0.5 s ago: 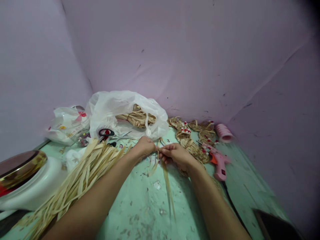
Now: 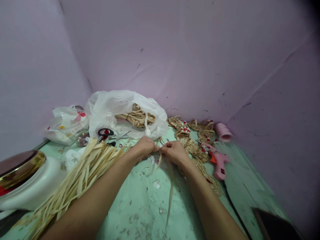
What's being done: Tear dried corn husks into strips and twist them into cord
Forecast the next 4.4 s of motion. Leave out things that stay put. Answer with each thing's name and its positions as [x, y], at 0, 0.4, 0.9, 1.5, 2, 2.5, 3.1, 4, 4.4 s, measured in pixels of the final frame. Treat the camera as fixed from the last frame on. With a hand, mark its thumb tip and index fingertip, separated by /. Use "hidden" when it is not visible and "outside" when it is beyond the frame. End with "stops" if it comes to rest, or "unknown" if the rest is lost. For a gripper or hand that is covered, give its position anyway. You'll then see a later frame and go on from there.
left hand: [158, 151]/[153, 149] [156, 151]/[154, 150] [159, 149]/[157, 149] [159, 149]/[157, 149] [159, 151]/[157, 151] [157, 151]/[157, 152] [153, 151]/[154, 154] [120, 151]/[121, 151] [126, 148]/[127, 149]

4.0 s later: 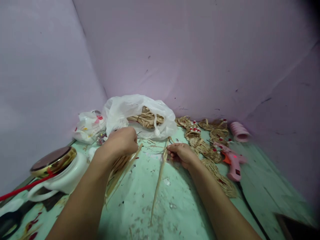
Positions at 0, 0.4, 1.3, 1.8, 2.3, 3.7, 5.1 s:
narrow corn husk strip: [131, 163] [127, 166] [143, 164] [150, 159] [152, 181] [150, 173] [165, 178]
left hand: [133, 148]/[134, 149] [137, 147]/[138, 147] [160, 149]/[159, 152] [163, 151]/[162, 152] [167, 150]/[165, 151] [168, 148]/[164, 148] [168, 151]/[162, 147]
right hand: [168, 149]/[169, 150] [167, 148]/[169, 150] [167, 148]/[170, 149] [167, 148]/[169, 149] [168, 148]/[168, 148] [168, 149]/[169, 151] [173, 154]/[172, 155]

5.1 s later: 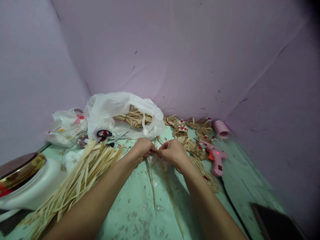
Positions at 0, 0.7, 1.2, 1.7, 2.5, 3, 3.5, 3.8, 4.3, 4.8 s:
braided corn husk cord: [157, 151] [155, 150] [153, 149] [155, 144] [155, 152] [153, 152] stops
left hand: [155, 151]/[149, 147] [154, 149]/[151, 148] [150, 152]/[150, 153] [160, 158]/[158, 160] [153, 154]/[152, 153] [154, 154]/[149, 152] [154, 153]/[151, 155] [152, 153]/[151, 156] [148, 155]/[150, 158] [121, 149]/[122, 150]
right hand: [161, 154]/[159, 155] [157, 148]/[156, 147] [156, 151]/[158, 153] [158, 153]/[159, 153] [158, 155]/[157, 157] [155, 160]/[156, 166] [154, 153]/[152, 154] [154, 153]/[155, 155] stops

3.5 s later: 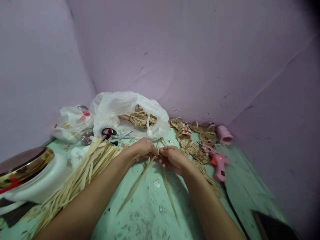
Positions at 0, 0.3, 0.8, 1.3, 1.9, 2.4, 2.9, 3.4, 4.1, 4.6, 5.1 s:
long corn husk strip: hidden hidden hidden [108, 173] [114, 174] [128, 186] [131, 178] [134, 166] [133, 174] [131, 178] [157, 190]
left hand: [158, 154]/[156, 156] [157, 155]/[155, 157] [152, 156]/[154, 159] [126, 148]/[127, 149] [130, 145]/[125, 146] [146, 155]/[142, 155] [152, 155]/[154, 158] [153, 155]/[153, 154] [154, 155]/[153, 157] [152, 154]/[152, 156] [158, 156]/[159, 157]

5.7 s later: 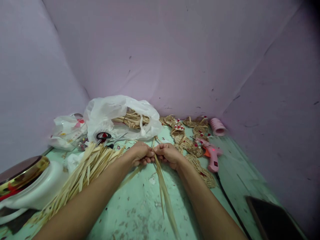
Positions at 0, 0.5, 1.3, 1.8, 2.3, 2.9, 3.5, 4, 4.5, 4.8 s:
braided corn husk cord: [153, 150] [152, 151] [153, 152] [150, 152] [150, 152] [149, 153] [151, 154] [150, 154] stops
left hand: [153, 156]/[154, 156] [154, 154]/[150, 154] [152, 153]/[149, 153] [150, 152]/[144, 152] [149, 156]/[148, 157] [145, 158]/[145, 160] [149, 153]/[151, 156] [151, 158]/[148, 157] [149, 158]/[144, 157] [148, 157]/[143, 157]
right hand: [154, 152]/[157, 154] [152, 152]/[155, 155] [154, 157]/[156, 161] [155, 146]/[155, 149] [151, 155]/[153, 159] [150, 153]/[152, 157] [150, 153]/[154, 159] [154, 157]/[152, 159] [148, 162]/[149, 166] [153, 150]/[152, 152]

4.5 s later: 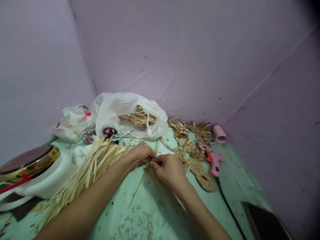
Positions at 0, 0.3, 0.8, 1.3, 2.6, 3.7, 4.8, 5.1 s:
braided corn husk cord: [155, 154] [156, 154] [154, 153] [157, 148] [156, 155] [157, 153] [157, 156] [155, 156]
left hand: [156, 158]/[152, 156] [155, 157]/[151, 156] [151, 158]/[150, 160] [158, 166]/[158, 165] [156, 160]/[152, 161] [162, 173]/[161, 174] [156, 162]/[153, 162] [155, 161]/[152, 161]
right hand: [155, 162]/[155, 165] [160, 150]/[160, 151] [155, 154]/[159, 157] [156, 160]/[159, 159] [160, 160]/[161, 165] [157, 163]/[159, 163] [160, 168]/[157, 169] [160, 161]/[160, 166]

